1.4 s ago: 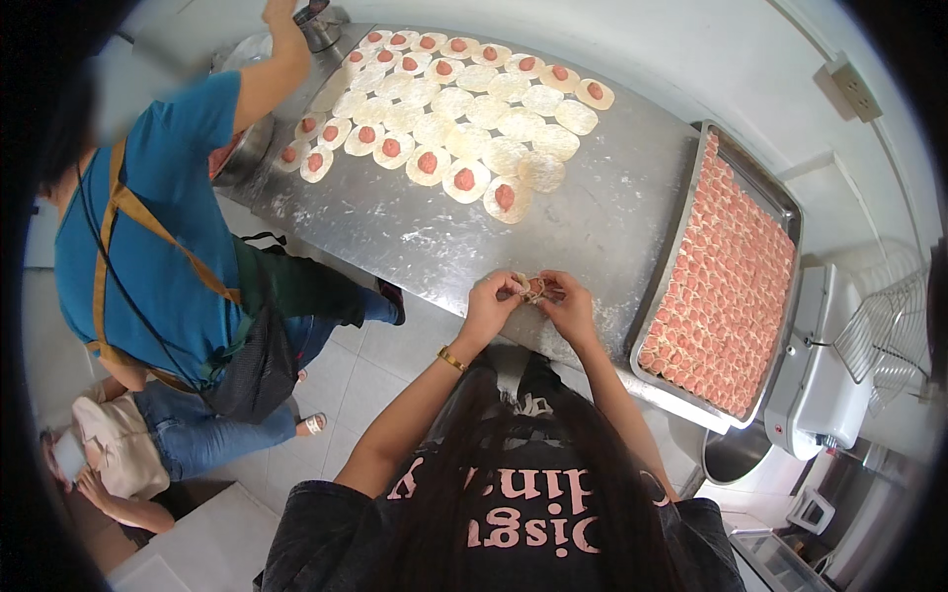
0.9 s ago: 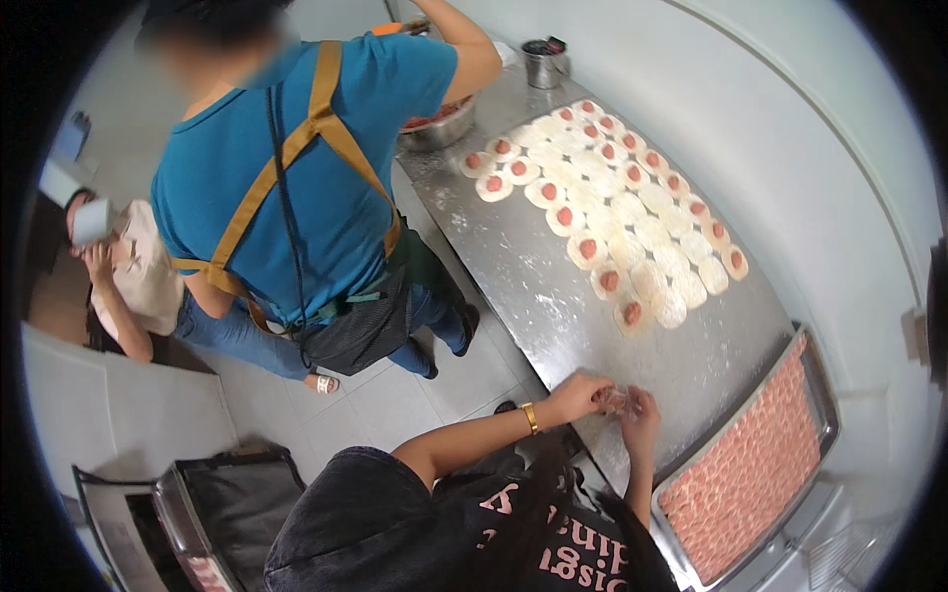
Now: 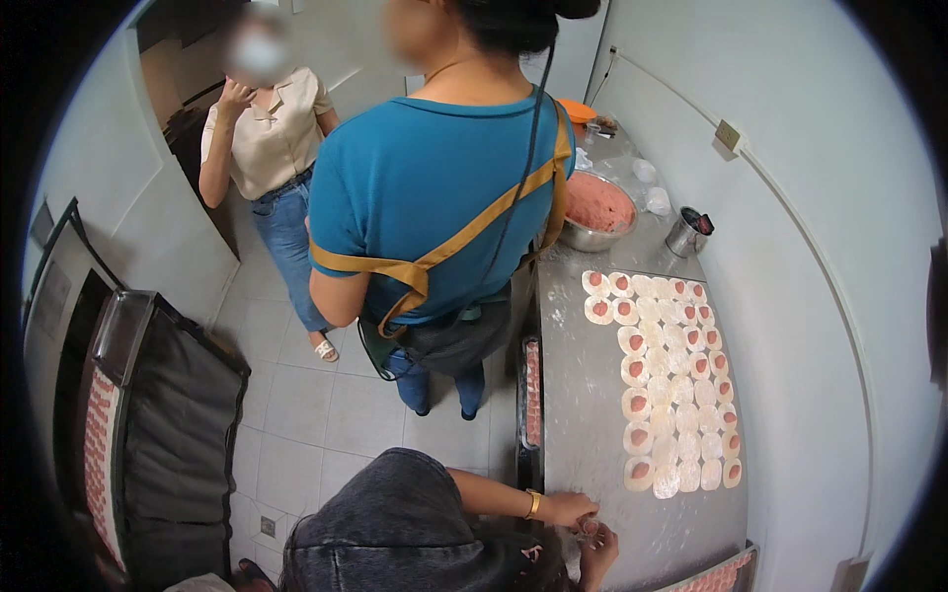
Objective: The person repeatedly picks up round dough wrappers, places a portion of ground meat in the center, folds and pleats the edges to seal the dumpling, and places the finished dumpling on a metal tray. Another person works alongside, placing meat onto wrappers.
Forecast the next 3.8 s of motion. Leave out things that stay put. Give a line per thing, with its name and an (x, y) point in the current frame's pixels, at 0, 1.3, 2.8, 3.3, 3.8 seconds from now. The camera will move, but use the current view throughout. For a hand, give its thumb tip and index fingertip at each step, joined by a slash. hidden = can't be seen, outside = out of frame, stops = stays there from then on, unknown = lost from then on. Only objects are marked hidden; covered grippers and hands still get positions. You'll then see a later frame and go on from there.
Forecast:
pleated meat dumpling: (590, 527) (582, 527) (722, 585) hidden hidden
left hand: (580, 530)/(584, 519) (573, 529)/(581, 520) (499, 484)/(510, 476) (514, 495)/(517, 487) (469, 447)/(471, 434)
right hand: (587, 533)/(595, 528) (580, 536)/(593, 523) (720, 587)/(724, 582) (717, 591)/(719, 589) (736, 501)/(740, 492)

